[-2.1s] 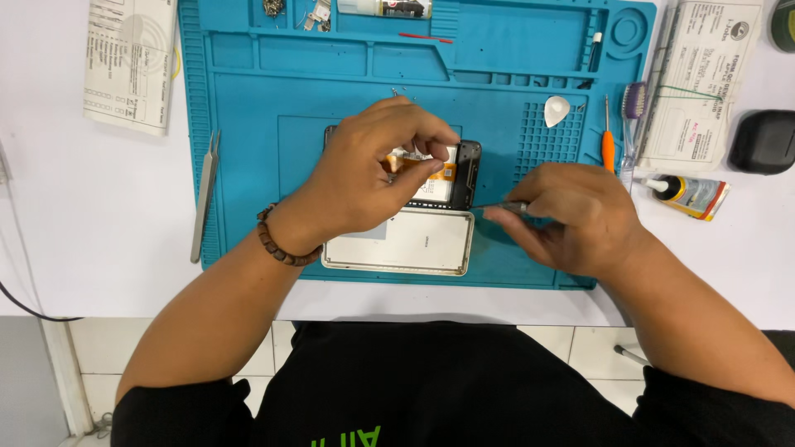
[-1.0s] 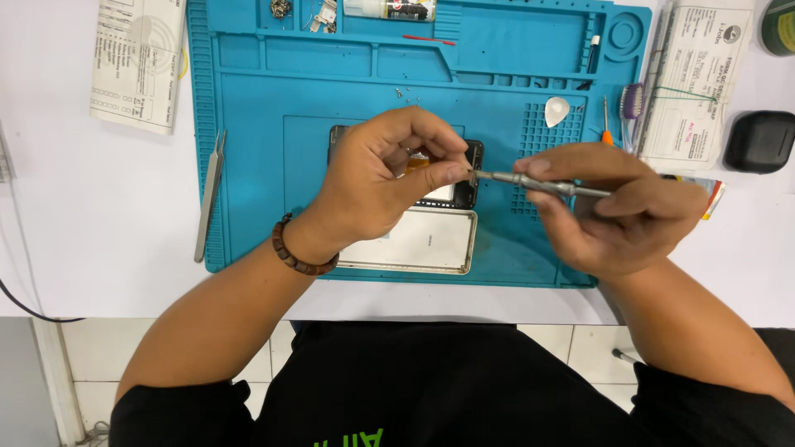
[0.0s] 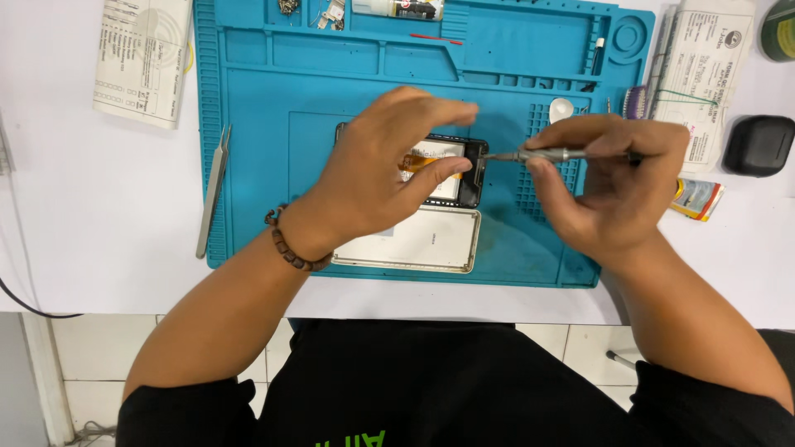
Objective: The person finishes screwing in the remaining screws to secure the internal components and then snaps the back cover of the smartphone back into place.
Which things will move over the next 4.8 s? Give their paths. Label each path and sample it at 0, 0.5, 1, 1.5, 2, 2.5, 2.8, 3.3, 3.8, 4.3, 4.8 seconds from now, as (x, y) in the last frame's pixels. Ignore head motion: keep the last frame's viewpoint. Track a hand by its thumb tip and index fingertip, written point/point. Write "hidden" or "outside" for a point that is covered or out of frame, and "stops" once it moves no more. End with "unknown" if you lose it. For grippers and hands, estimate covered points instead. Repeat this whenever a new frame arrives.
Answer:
silver precision screwdriver: (562, 154) (547, 139) (531, 146) (496, 149) (521, 141) (520, 141) (523, 158) (522, 156) (515, 150) (508, 137) (509, 139)
left hand: (468, 162)/(473, 116) (405, 115)/(418, 103) (400, 111)/(412, 109) (405, 116)/(410, 116) (414, 121)/(417, 109) (419, 125)/(424, 108) (422, 124)/(424, 107) (415, 111)/(416, 110) (401, 93)/(410, 116) (420, 120)/(417, 134) (427, 135)/(441, 128)
right hand: (535, 161)/(604, 150) (524, 145)/(573, 123) (511, 152)/(548, 132) (489, 151)/(502, 140) (479, 147)/(530, 128) (509, 140)/(533, 138) (483, 148)/(530, 152) (489, 153)/(533, 153) (484, 156)/(529, 143) (472, 148)/(514, 122) (493, 152)/(518, 129)

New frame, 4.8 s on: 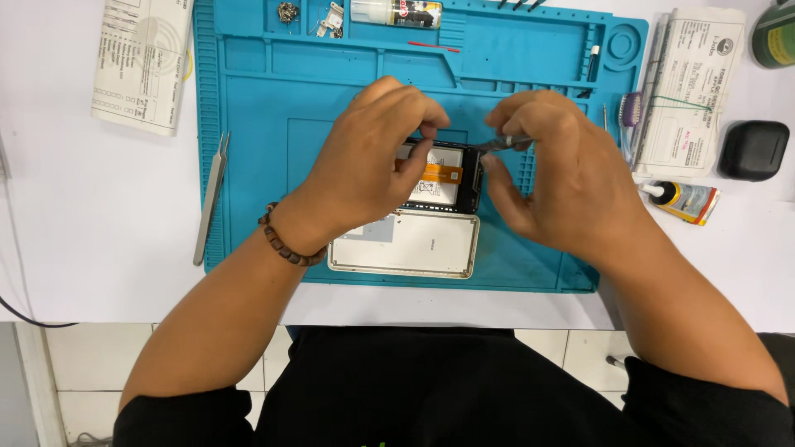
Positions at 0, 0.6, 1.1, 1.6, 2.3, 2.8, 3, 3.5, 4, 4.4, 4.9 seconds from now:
silver precision screwdriver: (508, 143) (508, 147) (508, 148) (512, 147) (581, 144) (567, 156) (548, 169) (519, 173) (509, 179) (494, 192) (498, 190)
left hand: (426, 140)/(440, 132) (436, 147)/(444, 138) (434, 150)/(451, 134) (450, 151)/(454, 136) (453, 156)/(447, 128) (452, 154)/(444, 126) (453, 151)/(447, 126) (409, 100)/(410, 91) (412, 106)/(408, 102) (399, 103)/(399, 99) (415, 106)/(412, 105)
right hand: (493, 155)/(517, 132) (491, 151)/(514, 138) (484, 149)/(517, 138) (478, 144)/(518, 135) (547, 149)/(642, 136) (527, 166)/(627, 156) (514, 179)/(591, 188) (494, 176)/(528, 159) (486, 185)/(511, 167) (462, 194)/(501, 181) (463, 196)/(512, 182)

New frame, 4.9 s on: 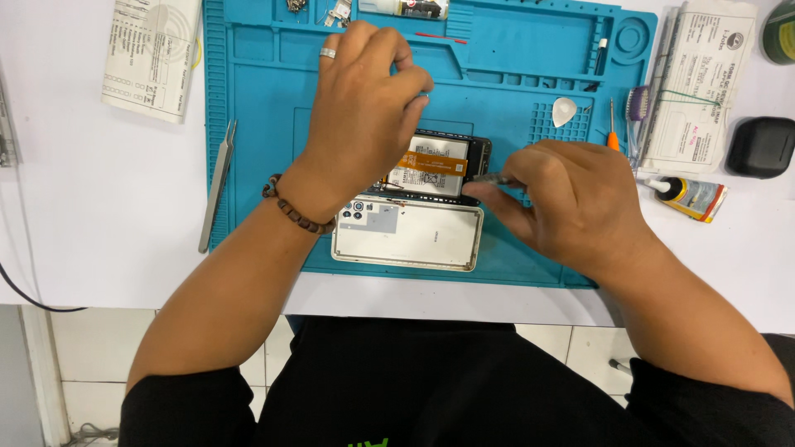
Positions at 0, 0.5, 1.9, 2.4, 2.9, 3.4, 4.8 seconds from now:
silver precision screwdriver: (503, 179) (499, 178) (499, 174) (500, 174) (495, 179) (529, 157) (521, 181)
tiny screw: hidden hidden hidden hidden hidden (463, 157) (472, 194)
left hand: (422, 96)/(419, 95) (425, 89)/(422, 93) (429, 130)/(446, 113) (433, 128)/(455, 119) (442, 142)/(463, 126) (462, 151)/(463, 121) (434, 113)/(436, 93)
right hand: (468, 186)/(518, 171) (473, 186)/(512, 165) (497, 182)/(516, 170) (488, 182)/(516, 170) (479, 178)/(509, 177) (496, 170)/(537, 146) (496, 193)/(535, 165)

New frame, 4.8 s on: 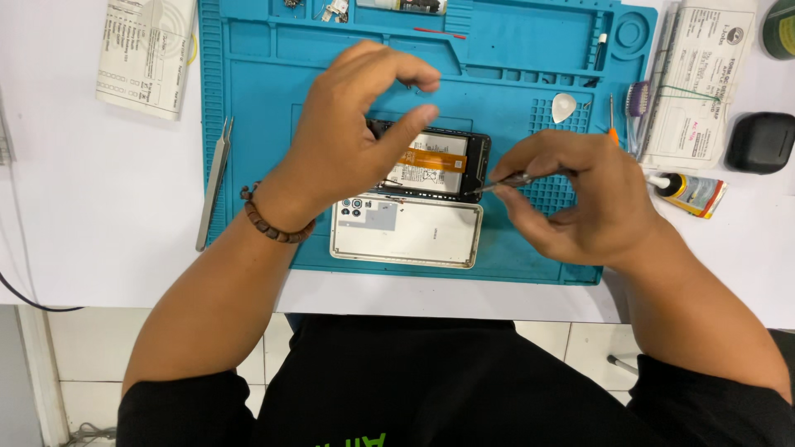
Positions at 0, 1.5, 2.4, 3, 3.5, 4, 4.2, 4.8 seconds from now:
silver precision screwdriver: (522, 179) (488, 203) (481, 207) (485, 204) (482, 207) (486, 200) (491, 203) (476, 202)
left hand: (434, 111)/(436, 90) (440, 139)/(426, 95) (414, 89)/(405, 100) (398, 72)/(392, 89) (359, 88)/(364, 80) (349, 116)/(365, 91) (364, 124)/(375, 97) (363, 122)/(356, 95)
right hand: (496, 191)/(536, 164) (492, 208)/(497, 201) (484, 206)/(495, 208) (460, 211)/(510, 211) (466, 228)/(501, 215) (490, 205)/(500, 203) (473, 205)/(515, 213) (471, 215)/(485, 211)

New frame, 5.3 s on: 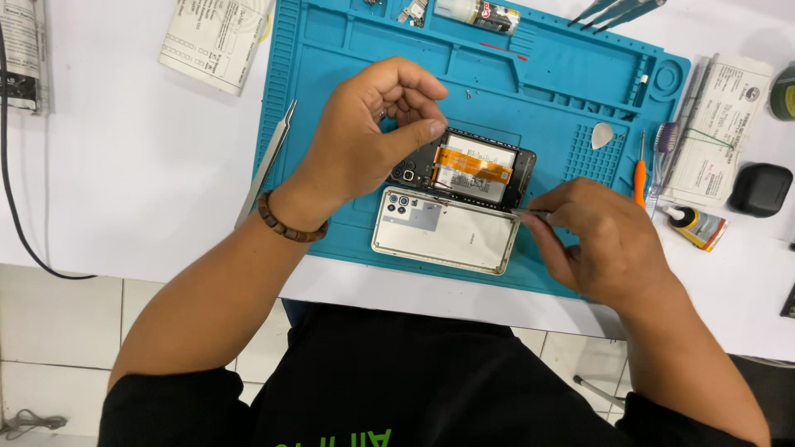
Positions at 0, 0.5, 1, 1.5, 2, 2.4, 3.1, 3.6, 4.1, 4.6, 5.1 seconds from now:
silver precision screwdriver: (542, 215) (548, 216) (605, 140) (572, 126) (544, 122) (508, 106) (492, 115) (480, 112) (469, 118) (477, 115) (462, 120)
left hand: (442, 122)/(442, 100) (439, 126)/(441, 107) (450, 133)/(444, 107) (446, 128)/(442, 106) (450, 126)/(451, 94) (420, 139)/(426, 131) (420, 144)/(424, 129) (419, 142)/(425, 130) (418, 142)/(423, 130) (419, 144)/(425, 129) (417, 137)/(423, 132)
right hand: (525, 219)/(557, 216) (524, 217)/(562, 215) (583, 136)/(669, 133) (545, 127)/(627, 114) (513, 134)/(588, 123) (484, 118)/(520, 91) (468, 124)/(496, 99) (466, 127)/(483, 106) (453, 126)/(477, 106) (461, 117)/(484, 104) (451, 131)/(472, 113)

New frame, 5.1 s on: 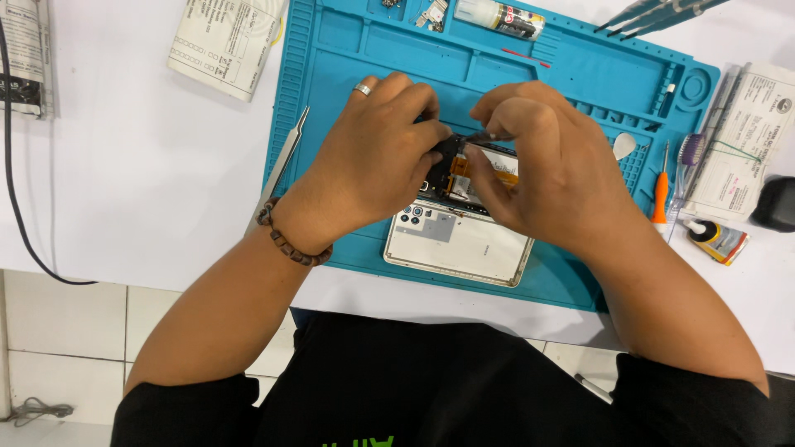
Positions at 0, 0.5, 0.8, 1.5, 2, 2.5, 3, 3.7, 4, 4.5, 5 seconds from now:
silver precision screwdriver: (488, 135) (497, 132) (499, 134) (486, 141) (490, 138) (529, 112) (583, 64) (597, 95) (594, 95) (613, 103) (612, 105)
tiny screw: hidden hidden hidden hidden hidden hidden (506, 101) (478, 131) (473, 133) (481, 141) (479, 139)
left hand: (436, 147)/(442, 142) (435, 152)/(443, 140) (435, 152)/(442, 140) (434, 151)/(441, 143) (436, 152)/(442, 140) (438, 153)/(444, 140) (447, 133)/(442, 108) (477, 141)/(481, 114) (474, 133)/(467, 139) (481, 147)/(471, 142) (477, 139)/(469, 142)
right hand: (475, 144)/(501, 130) (482, 142)/(507, 125) (464, 136)/(514, 126) (478, 143)/(496, 135) (472, 136)/(500, 129) (492, 125)/(524, 94) (552, 65)/(594, 41) (579, 89)/(656, 71) (575, 86)/(646, 70) (595, 90)/(680, 75) (592, 95)/(678, 80)

